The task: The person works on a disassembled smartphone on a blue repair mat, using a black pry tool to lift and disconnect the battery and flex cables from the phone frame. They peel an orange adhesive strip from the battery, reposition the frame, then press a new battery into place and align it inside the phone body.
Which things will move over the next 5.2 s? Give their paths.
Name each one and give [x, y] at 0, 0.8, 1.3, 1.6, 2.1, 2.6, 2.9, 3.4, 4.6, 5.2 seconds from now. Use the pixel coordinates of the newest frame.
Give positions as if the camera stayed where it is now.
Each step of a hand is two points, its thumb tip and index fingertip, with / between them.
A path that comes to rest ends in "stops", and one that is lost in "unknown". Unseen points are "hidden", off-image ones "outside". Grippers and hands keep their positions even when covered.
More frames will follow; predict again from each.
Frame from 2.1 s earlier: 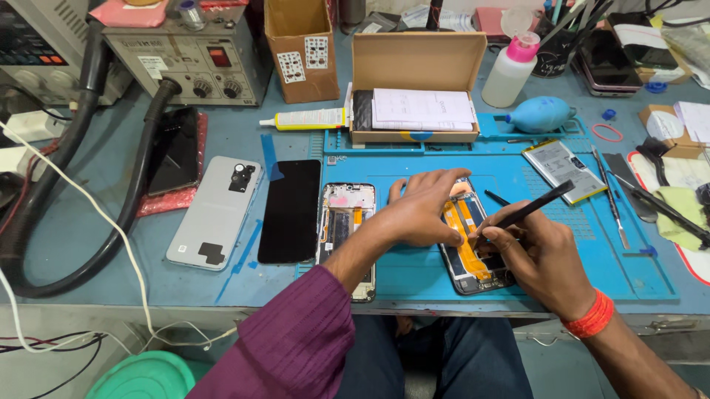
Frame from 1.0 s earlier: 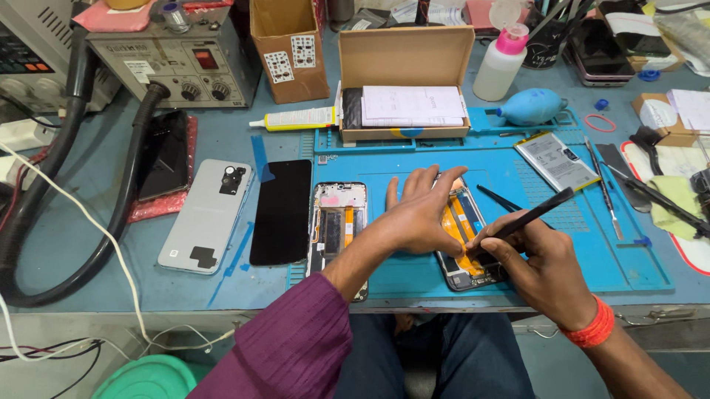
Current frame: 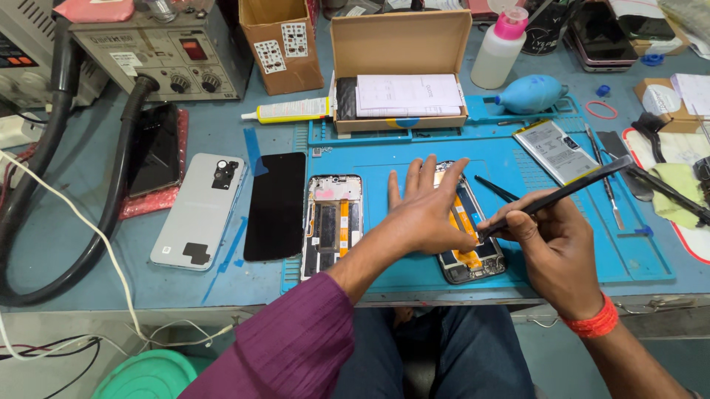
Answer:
black pry tool: [555, 196] [578, 195] [603, 198] [604, 196] [606, 197] [600, 190] [596, 177] [502, 257] [491, 240] [493, 225]
left hand: [469, 252]/[460, 158] [466, 274]/[458, 163] [465, 273]/[464, 173] [473, 273]/[475, 173] [416, 184]/[412, 134] [424, 194]/[423, 147] [428, 200]/[426, 150] stops
right hand: [511, 215]/[511, 209] [531, 204]/[529, 203] [553, 200]/[549, 202] [557, 201]/[551, 201] [559, 199]/[554, 200] [569, 199]/[557, 193] [570, 192]/[561, 188] [470, 253]/[468, 237] [461, 238]/[461, 221] [460, 228]/[460, 211]

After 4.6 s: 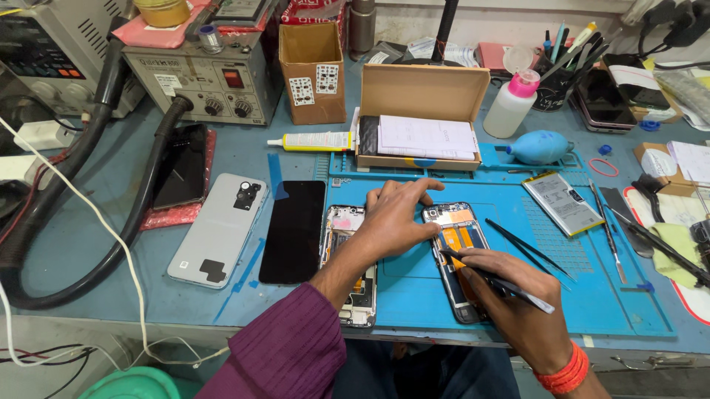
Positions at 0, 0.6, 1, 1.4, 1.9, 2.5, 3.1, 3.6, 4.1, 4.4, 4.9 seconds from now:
black pry tool: [497, 280] [499, 266] [513, 253] [556, 225] [538, 222] [540, 235] hidden hidden hidden hidden hidden
black tweezers: [524, 246] [524, 246] [524, 246] [524, 246] [527, 231] [531, 213] [526, 211] [533, 210] [527, 208] [524, 210] [530, 205]
left hand: [436, 236]/[439, 190] [435, 234]/[440, 189] [433, 230]/[440, 189] [429, 222]/[439, 194] [426, 222]/[437, 201] [422, 226]/[430, 207] stops
right hand: [467, 277]/[467, 259] [467, 266]/[467, 249] [486, 250]/[481, 238] [558, 235]/[562, 216] [532, 239]/[542, 239] [517, 220]/[523, 210] [517, 214]/[521, 209] [515, 219]/[523, 211] [517, 213]/[521, 206] [516, 213]/[520, 208] [517, 207]/[524, 200]

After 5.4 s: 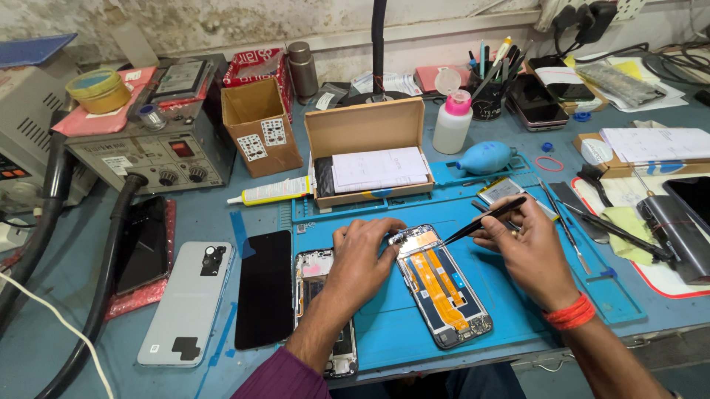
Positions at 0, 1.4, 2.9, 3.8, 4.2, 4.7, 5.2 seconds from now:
black tweezers: [485, 221] [494, 224] [474, 202] [461, 230] [458, 230] [456, 227] [477, 235]
left hand: [397, 249]/[403, 230] [397, 250]/[401, 232] [399, 248]/[403, 230] [378, 218]/[381, 197] [383, 237]/[387, 233] [390, 240]/[393, 234] [393, 241]/[394, 238]
right hand: [486, 218]/[490, 210] [500, 218]/[495, 213] [479, 195]/[483, 189] [467, 225]/[469, 215] [464, 227]/[467, 217] [462, 221]/[464, 216] [485, 227]/[485, 226]

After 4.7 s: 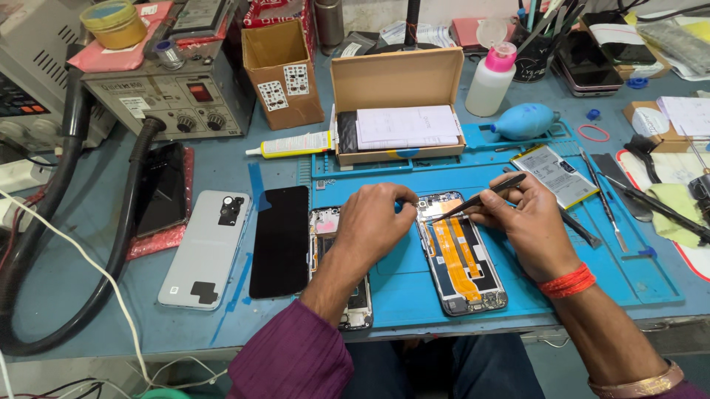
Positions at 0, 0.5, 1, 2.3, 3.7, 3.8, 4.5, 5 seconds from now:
black tweezers: [480, 198] [502, 207] [525, 223] [520, 188] [501, 207] [506, 210] [597, 232] [552, 245]
blue adhesive backing strip: hidden [452, 233] [460, 256] [425, 216] [262, 217] [249, 217] [253, 241] [226, 260]
left hand: [409, 206]/[413, 201] [412, 208]/[413, 205] [412, 208]/[413, 206] [428, 196]/[443, 166] [267, 212]/[270, 182] [252, 221]/[255, 195] [275, 232]/[272, 210] [386, 309]/[384, 285]
right hand: [487, 192]/[490, 187] [512, 200]/[512, 198] [541, 214]/[538, 207] [532, 181]/[527, 175] [491, 171]/[495, 162] [499, 174]/[502, 164] [562, 203]/[554, 189] [488, 257]/[511, 210]

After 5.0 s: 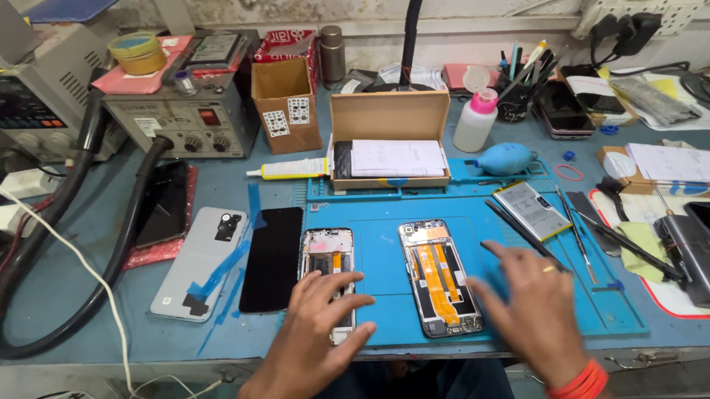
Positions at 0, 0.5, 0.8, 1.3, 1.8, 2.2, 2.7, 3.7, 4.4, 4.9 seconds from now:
silver phone battery: [531, 212] [531, 212] [531, 212] [531, 212] [527, 206] [528, 206] [553, 216] [451, 286] stops
left hand: [370, 329]/[370, 305] [372, 331]/[372, 296] [373, 307]/[370, 279] [398, 332]/[399, 248] [399, 327]/[398, 245] [401, 325]/[396, 247] [401, 321]/[399, 252] [410, 321]/[411, 249] stops
right hand: [471, 283]/[493, 238] [427, 306]/[449, 243] [464, 311]/[452, 242] [533, 228]/[560, 190] [515, 228]/[542, 184] [516, 219]/[536, 177] [573, 226]/[571, 183] [481, 309]/[459, 247] [473, 312]/[456, 245] [474, 311]/[453, 248]

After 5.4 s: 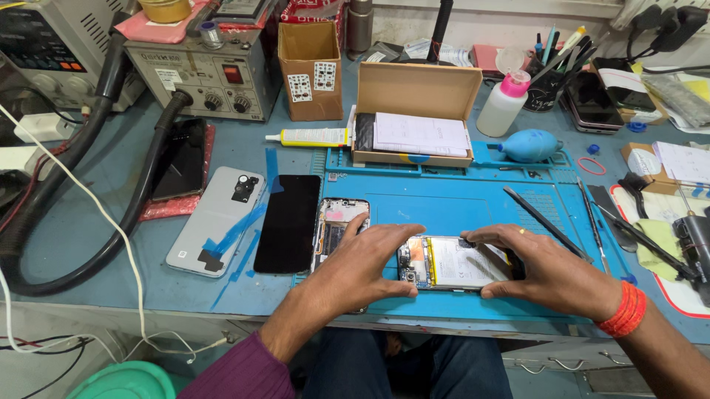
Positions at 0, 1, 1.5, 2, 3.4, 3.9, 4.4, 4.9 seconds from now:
silver phone battery: [468, 262] [468, 262] [467, 262] [467, 263] [462, 263] [455, 264] stops
left hand: [415, 303]/[419, 231] [416, 303]/[419, 231] [415, 302]/[418, 230] [414, 303]/[422, 240] [412, 290]/[437, 267] [454, 387]/[478, 352] [454, 349]/[469, 316] [417, 249]/[420, 230]
right hand: [479, 298]/[462, 233] [476, 293]/[454, 250] [464, 288]/[442, 254] [474, 290]/[441, 263] [458, 298]/[451, 264] [430, 290]/[419, 244] [410, 295]/[414, 251] [441, 280]/[423, 253]

